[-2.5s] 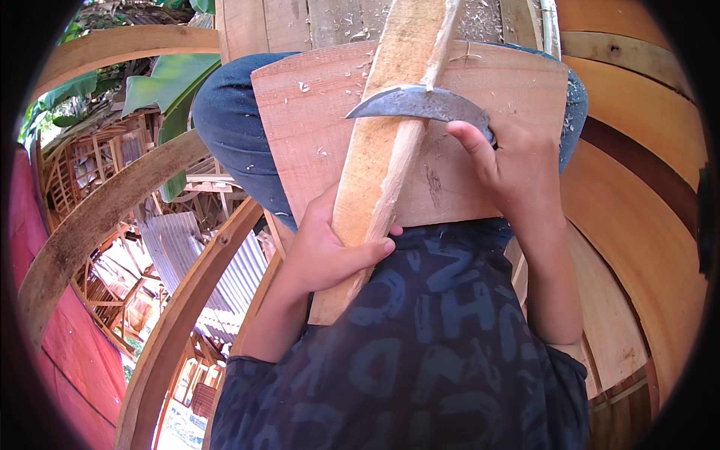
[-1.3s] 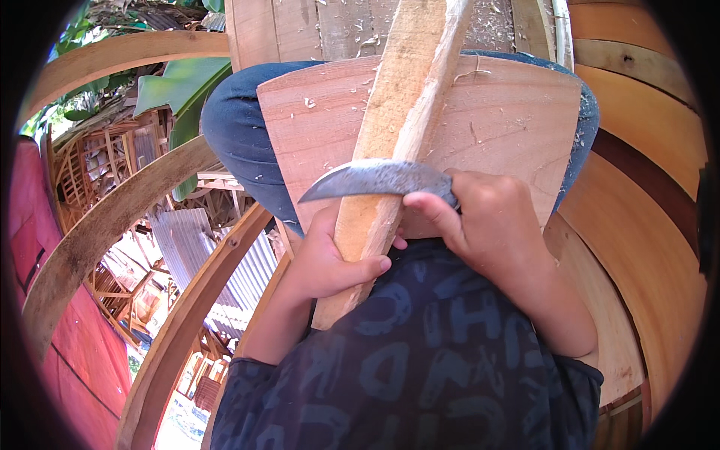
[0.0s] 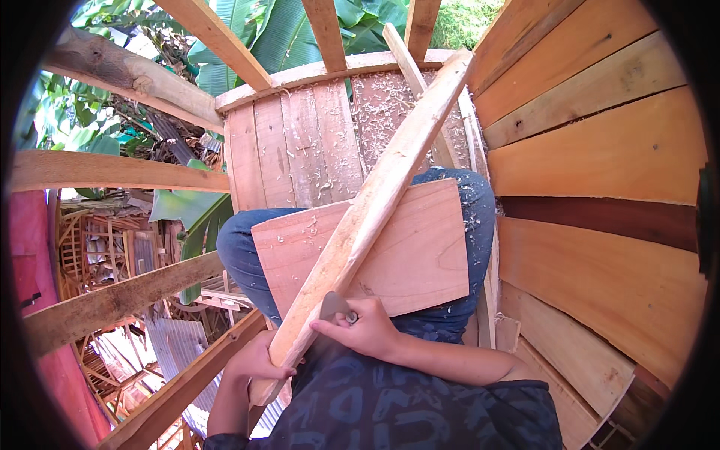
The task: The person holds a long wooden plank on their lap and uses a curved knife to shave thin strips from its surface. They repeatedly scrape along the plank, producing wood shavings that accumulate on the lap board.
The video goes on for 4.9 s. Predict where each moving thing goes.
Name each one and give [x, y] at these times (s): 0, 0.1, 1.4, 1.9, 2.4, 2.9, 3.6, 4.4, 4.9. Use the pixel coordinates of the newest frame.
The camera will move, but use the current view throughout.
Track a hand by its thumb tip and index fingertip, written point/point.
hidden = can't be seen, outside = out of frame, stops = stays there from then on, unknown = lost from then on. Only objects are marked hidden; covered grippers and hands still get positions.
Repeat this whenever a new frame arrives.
long wooden plank: [380, 193] [389, 195] [424, 171] [429, 196] [427, 199] [431, 188] [413, 77] [424, 103] [417, 121]
curved knife: [336, 308] [358, 296] [370, 325] [412, 314] [412, 277] [456, 202] [461, 100] [475, 92] [464, 99]
left hand: [299, 369]/[307, 338] [303, 366]/[308, 333] [310, 346]/[294, 314] [328, 338]/[309, 309] [332, 334]/[310, 305] [334, 337]/[308, 312] [358, 310]/[332, 279] [377, 300]/[342, 264] [374, 292]/[348, 260]
right hand: [316, 325]/[338, 325] [325, 315]/[354, 322] [336, 317]/[364, 324] [392, 315]/[395, 312] [406, 282]/[423, 280] [401, 223]/[411, 214] [391, 129]/[394, 131] [429, 91]/[428, 103] [431, 102]/[435, 120]

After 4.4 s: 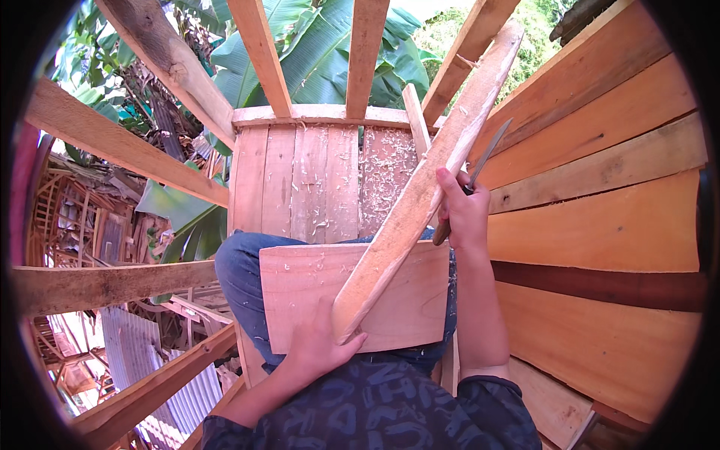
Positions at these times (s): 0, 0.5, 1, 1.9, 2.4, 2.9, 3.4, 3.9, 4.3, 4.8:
long wooden plank: [433, 177] [422, 188] [410, 208] [408, 216] [406, 221] [399, 232] stops
curved knife: [476, 174] [464, 175] [386, 308] [390, 307] [482, 240] [387, 305] [478, 266] [396, 312] [509, 254] [490, 242]
left hand: [361, 335]/[335, 299] [359, 328]/[340, 296] [359, 329]/[343, 299] [359, 333]/[345, 299] [355, 338]/[343, 301] [356, 348]/[349, 310] [358, 350]/[348, 317] [366, 345]/[355, 312] [362, 351]/[352, 319] [362, 350]/[351, 316]
right hand: [440, 168]/[435, 176] [437, 174]/[435, 188] [380, 315]/[409, 324] [392, 310]/[424, 318] [465, 251]/[482, 275] [370, 321]/[409, 323] [463, 277]/[480, 297] [380, 323]/[424, 319] [495, 266]/[509, 295] [480, 254]/[495, 281]

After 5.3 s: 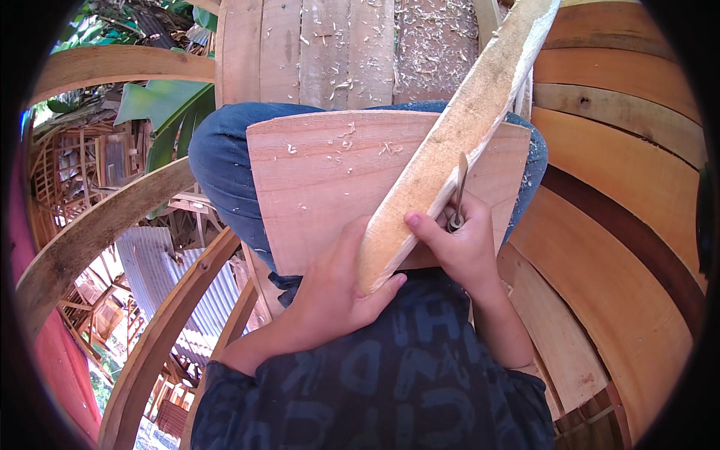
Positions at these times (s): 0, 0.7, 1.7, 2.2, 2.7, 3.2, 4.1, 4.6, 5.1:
long wooden plank: [467, 121] [454, 130] [462, 133] [466, 129] [458, 136] [457, 141] [469, 126] stops
curved knife: [459, 197] [441, 245] [454, 226] [592, 197] [467, 202] [438, 228] [474, 191] [451, 193] [441, 214]
left hand: [399, 280]/[379, 220] [396, 287]/[383, 237] [401, 277]/[387, 227] [398, 282]/[383, 235] [403, 280]/[388, 230] [400, 280]/[386, 230] [397, 277]/[383, 229] stops
right hand: [412, 214]/[420, 208] [430, 256]/[461, 264] [433, 239]/[487, 243] [582, 209]/[578, 242] [466, 204]/[511, 216] [427, 241]/[473, 242] [464, 207]/[487, 232] [458, 202]/[478, 219] [444, 213]/[472, 229]

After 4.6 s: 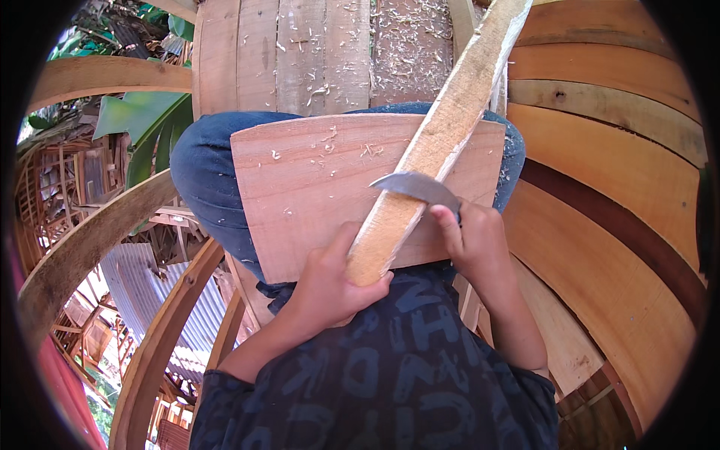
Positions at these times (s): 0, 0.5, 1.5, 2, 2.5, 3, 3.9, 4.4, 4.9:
long wooden plank: [448, 124] [443, 125] [441, 112] [440, 118] [436, 117] [446, 105] stops
curved knife: [433, 191] [425, 212] [444, 180] [417, 212] [458, 158] [465, 178] [457, 182] [432, 208] [461, 173]
right hand: [441, 200]/[461, 214] [428, 211]/[456, 224] [438, 200]/[466, 217] [429, 214]/[460, 224] [449, 177]/[475, 198] [472, 214]/[463, 221] [455, 229]/[462, 251] [456, 218]/[461, 244] [457, 214]/[464, 241]

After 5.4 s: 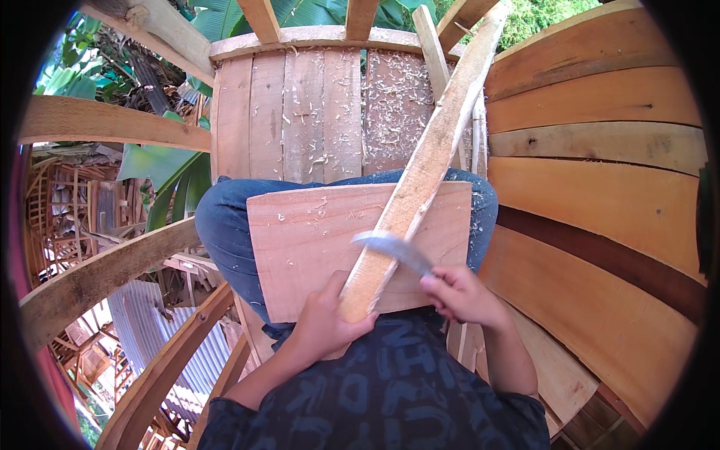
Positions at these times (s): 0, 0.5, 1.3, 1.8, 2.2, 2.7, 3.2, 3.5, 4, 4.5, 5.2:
curved knife: [411, 258] [433, 230] [439, 234] [403, 267] [439, 228] [417, 248] [439, 225] [429, 234] [444, 221] [446, 223] [451, 220]
right hand: [434, 265]/[440, 286] [431, 263]/[438, 288] [434, 274]/[431, 278] [412, 300]/[420, 304] [437, 268]/[438, 271] [424, 289]/[421, 292] [435, 263]/[442, 260] [424, 277]/[428, 271] [440, 259]/[442, 262] [441, 256]/[449, 251] [444, 257]/[449, 256]

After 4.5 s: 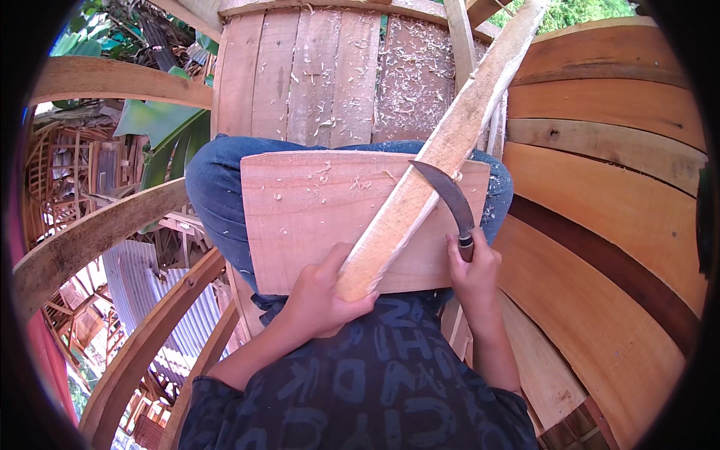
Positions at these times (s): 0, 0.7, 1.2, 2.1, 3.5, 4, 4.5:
curved knife: [457, 202] [462, 200] [463, 201] [465, 201] [468, 191] [467, 193] [463, 197]
right hand: [448, 238]/[456, 233] [451, 239]/[456, 239] [453, 233]/[464, 229] [452, 237]/[461, 236] [460, 223]/[472, 222] [466, 237]/[467, 247] [454, 238]/[460, 242]

